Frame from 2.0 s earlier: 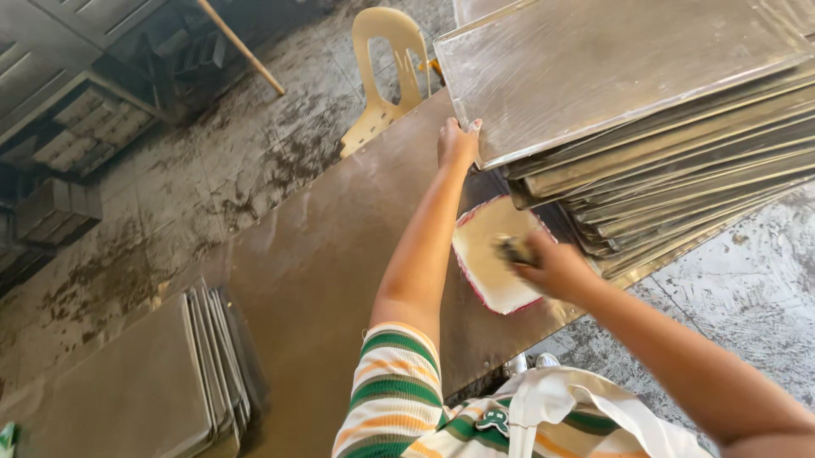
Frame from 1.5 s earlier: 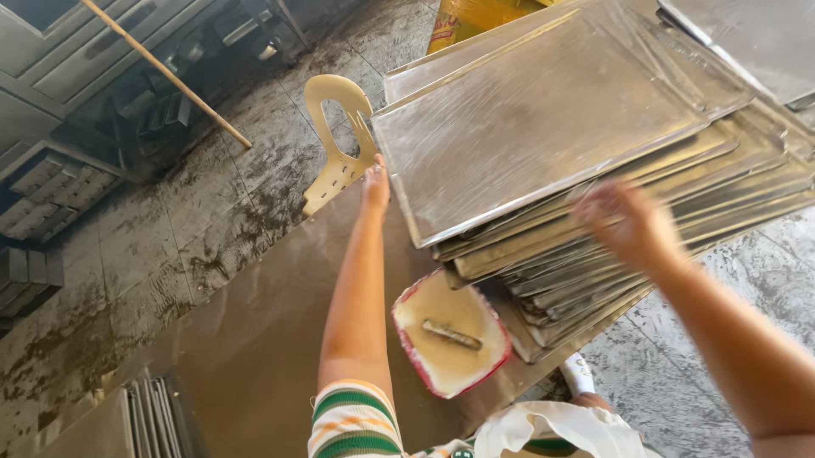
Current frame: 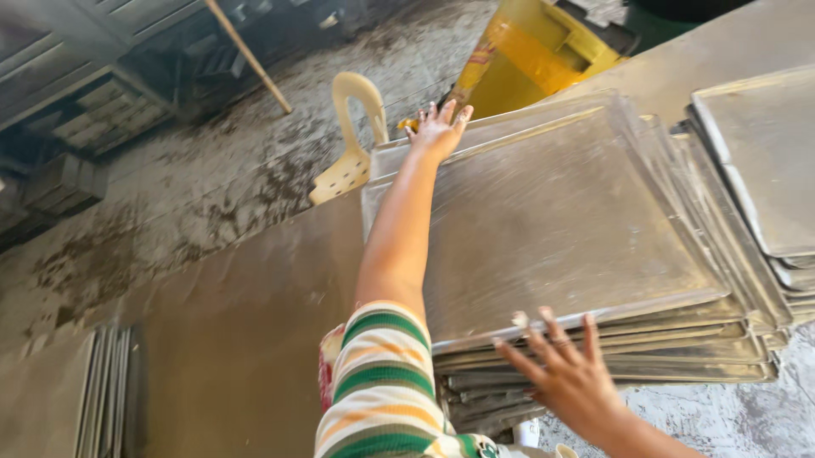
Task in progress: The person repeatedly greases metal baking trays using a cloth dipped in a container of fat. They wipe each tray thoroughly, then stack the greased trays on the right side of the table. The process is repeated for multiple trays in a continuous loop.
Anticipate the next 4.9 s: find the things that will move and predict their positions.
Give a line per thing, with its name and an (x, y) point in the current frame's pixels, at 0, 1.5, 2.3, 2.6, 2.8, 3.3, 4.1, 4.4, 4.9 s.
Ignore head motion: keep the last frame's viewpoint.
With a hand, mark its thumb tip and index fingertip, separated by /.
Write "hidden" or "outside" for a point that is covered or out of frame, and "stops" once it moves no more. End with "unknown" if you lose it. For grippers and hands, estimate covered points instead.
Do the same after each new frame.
metal baking tray: (541, 229) (441, 270) (449, 248) (360, 266) (360, 266) hidden hidden hidden hidden
metal baking tray: (38, 401) (38, 401) (38, 401) (38, 401) (38, 401) (38, 401) (38, 401) outside outside
left hand: (469, 111)/(450, 100) (445, 223)/(413, 209) (313, 270)/(307, 263) (241, 391)/(251, 368) (234, 451)/(253, 433) outside outside outside outside/(17, 453)
right hand: (532, 394)/(498, 335) (424, 365)/(420, 335) (481, 357)/(496, 299) (461, 351)/(487, 306) (384, 374)/(381, 357) (245, 415)/(250, 402) (118, 390)/(147, 367) (124, 402)/(158, 385) (135, 408)/(174, 402)

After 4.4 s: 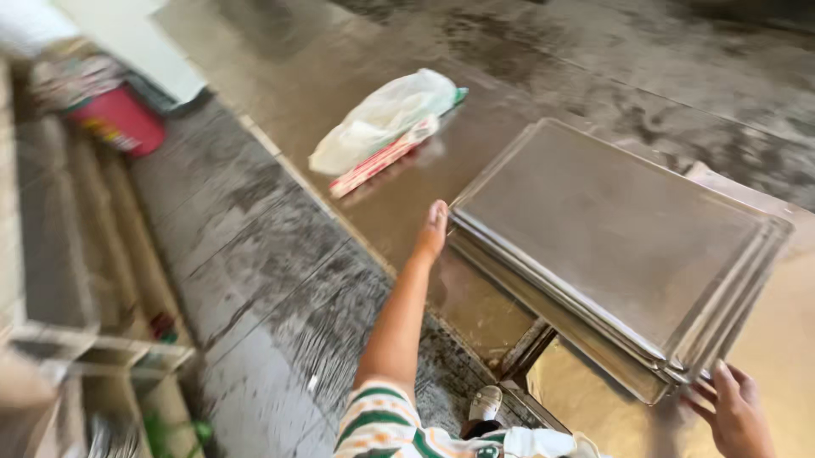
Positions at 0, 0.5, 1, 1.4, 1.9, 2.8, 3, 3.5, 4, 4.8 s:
greasy folded cloth: outside outside outside outside outside outside outside (755, 442) (778, 436) (753, 363)
metal baking tray: (605, 235) (579, 239) (584, 245) (592, 246) (579, 261) (594, 270) (604, 262) (602, 265) (614, 269) (620, 261)
left hand: (441, 208)/(441, 201) (461, 197)/(467, 218) (471, 208)/(459, 215) (475, 217)/(460, 212) (483, 225)/(470, 220) (476, 233)/(458, 221) (473, 225)/(453, 224) (477, 224)/(459, 227) (477, 233)/(462, 239) (499, 260)/(486, 261)
right hand: (718, 360)/(714, 359) (692, 361)/(688, 377) (680, 353)/(679, 370) (685, 364)/(669, 385) (729, 414)/(721, 422) outside (722, 451)/(725, 449) (763, 449)/outside (766, 429)/(782, 442) (714, 338)/(749, 353)

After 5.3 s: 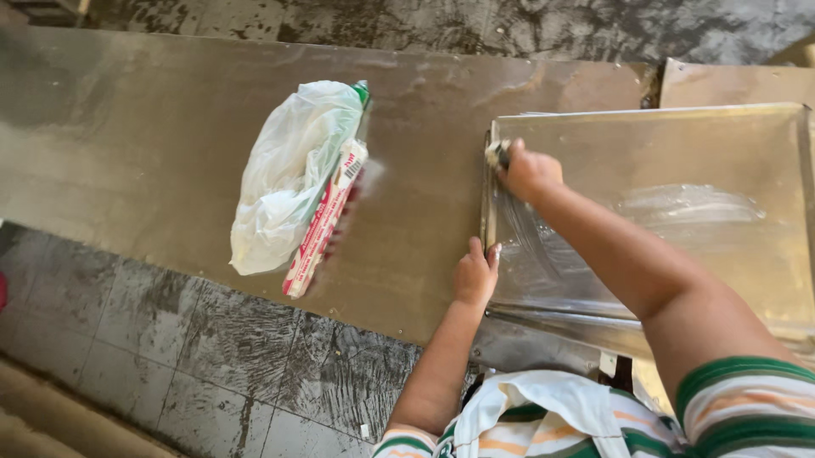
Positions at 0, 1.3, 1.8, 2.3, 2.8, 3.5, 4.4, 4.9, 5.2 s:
greasy folded cloth: (498, 155) (669, 198) (791, 251) (678, 238) (771, 267) outside hidden hidden (786, 343)
metal baking tray: (649, 210) (653, 216) (629, 206) (593, 211) (604, 207) (689, 227) outside outside outside
left hand: (497, 248)/(480, 247) (499, 238)/(489, 241) (498, 239)/(477, 238) (477, 236)/(466, 222) (490, 226)/(473, 227) (547, 230)/(545, 225) outside outside outside
right hand: (504, 172)/(522, 156) (680, 216)/(693, 215) (770, 260)/outside (661, 253)/(694, 250) (759, 282)/(808, 287) outside (765, 344)/(768, 338) (733, 331)/(734, 324) (761, 349)/(773, 344)

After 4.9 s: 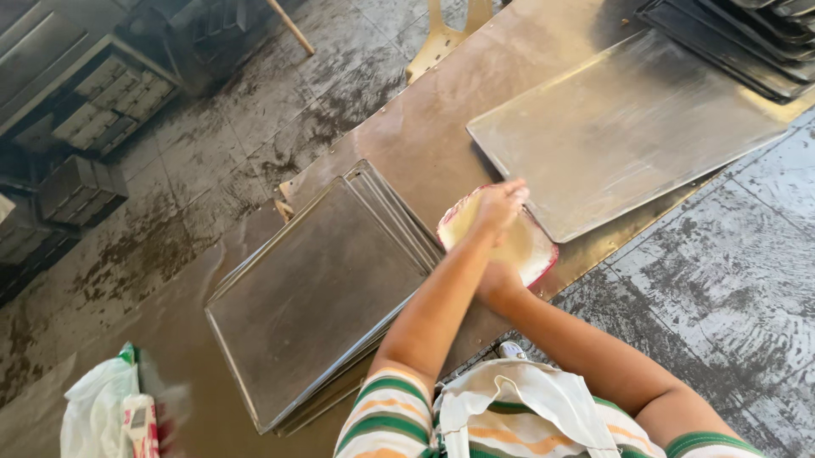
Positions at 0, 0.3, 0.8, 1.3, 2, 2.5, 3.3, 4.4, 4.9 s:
greasy folded cloth: hidden (461, 277) (472, 278) (504, 236) (280, 356) (381, 242) (387, 173) (295, 338) (435, 213)
metal baking tray: (624, 134) (607, 137) stops
metal baking tray: (316, 300) (316, 300) (323, 278) (349, 268) (370, 248) (361, 261) (372, 259) (394, 239) (385, 250)
left hand: (522, 191)/(519, 186) (404, 230)/(411, 220) (256, 358)/(232, 370) (263, 360)/(265, 373) (279, 359)/(292, 355) (278, 359)/(292, 358) (293, 355)/(300, 371) (298, 349)/(317, 346) (308, 343)/(319, 352)
right hand: (472, 279)/(472, 273) (469, 286)/(474, 276) (475, 292)/(483, 276) (506, 244)/(520, 228) (299, 356)/(298, 347) (385, 253)/(397, 239) (377, 180)/(390, 157) (320, 334)/(323, 325) (429, 227)/(446, 216)

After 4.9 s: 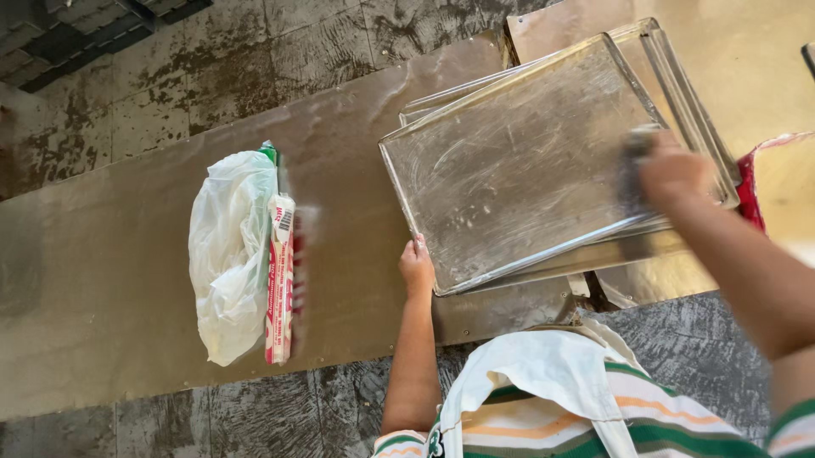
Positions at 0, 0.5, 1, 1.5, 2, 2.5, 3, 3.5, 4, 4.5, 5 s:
greasy folded cloth: (643, 144) (570, 109) (380, 168) (652, 110) (712, 217) outside outside outside (718, 222) (675, 237) (675, 237)
red tub of fat: (782, 191) (782, 191) (782, 191) (782, 191) (782, 191) (782, 191) (782, 191) (782, 191) (782, 191) (663, 233) (665, 228)
metal baking tray: (528, 165) (508, 176) (515, 178) (534, 192) (546, 223) (762, 237) outside outside outside outside outside
left hand: (418, 235)/(424, 247) (413, 245)/(416, 254) (415, 253)/(417, 263) (408, 247)/(410, 258) (383, 262)/(384, 268) (510, 234)/(514, 235) (769, 159)/(745, 163) (758, 180)/(733, 166) (619, 299)/(606, 304) (622, 290)/(617, 297) (619, 285)/(616, 290)
right hand: (629, 159)/(651, 153) (564, 127)/(593, 105) (389, 171)/(399, 167) (644, 125)/(686, 101) (720, 218)/(715, 220) outside outside outside (731, 246)/(753, 227) (744, 120)/(753, 114) (725, 147)/(722, 147)

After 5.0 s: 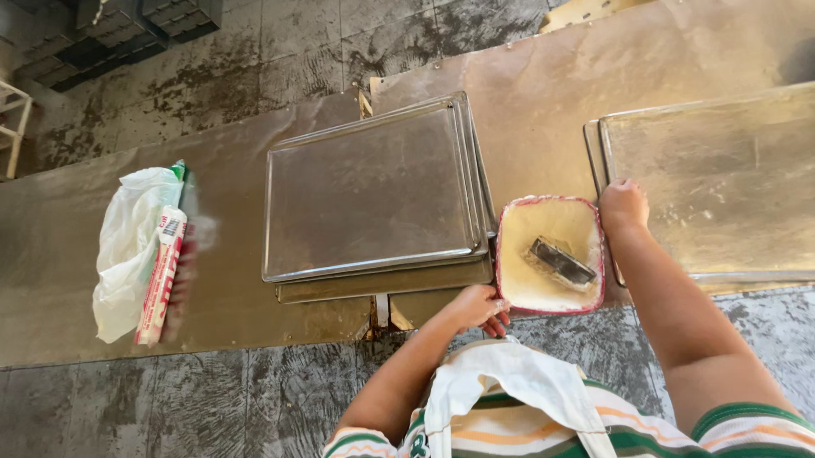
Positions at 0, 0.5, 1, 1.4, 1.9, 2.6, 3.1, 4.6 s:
greasy folded cloth: (562, 262) (562, 262) (535, 250) (532, 223) (569, 234) (317, 236) (440, 207) (503, 115)
red tub of fat: (550, 254) (549, 254) (551, 257) (555, 255) (574, 253) stops
metal baking tray: (719, 188) (700, 187) (700, 187) (700, 187) (700, 187) hidden hidden hidden
metal baking tray: (367, 195) (367, 195) (367, 195) (367, 195) (367, 195) (410, 194) (419, 199) (419, 195)
left hand: (507, 304)/(508, 310) (508, 302)/(507, 309) (508, 302)/(506, 308) (515, 299)/(513, 305) (436, 269)/(440, 268) (325, 258)/(328, 267) (328, 257)/(340, 270) (333, 258)/(335, 270)
right hand: (619, 188)/(620, 189) (585, 222)/(590, 217) (539, 256)/(541, 245) (543, 229)/(532, 219) (558, 238)/(552, 231) (334, 246)/(337, 236) (449, 205)/(454, 198) (499, 118)/(509, 112)

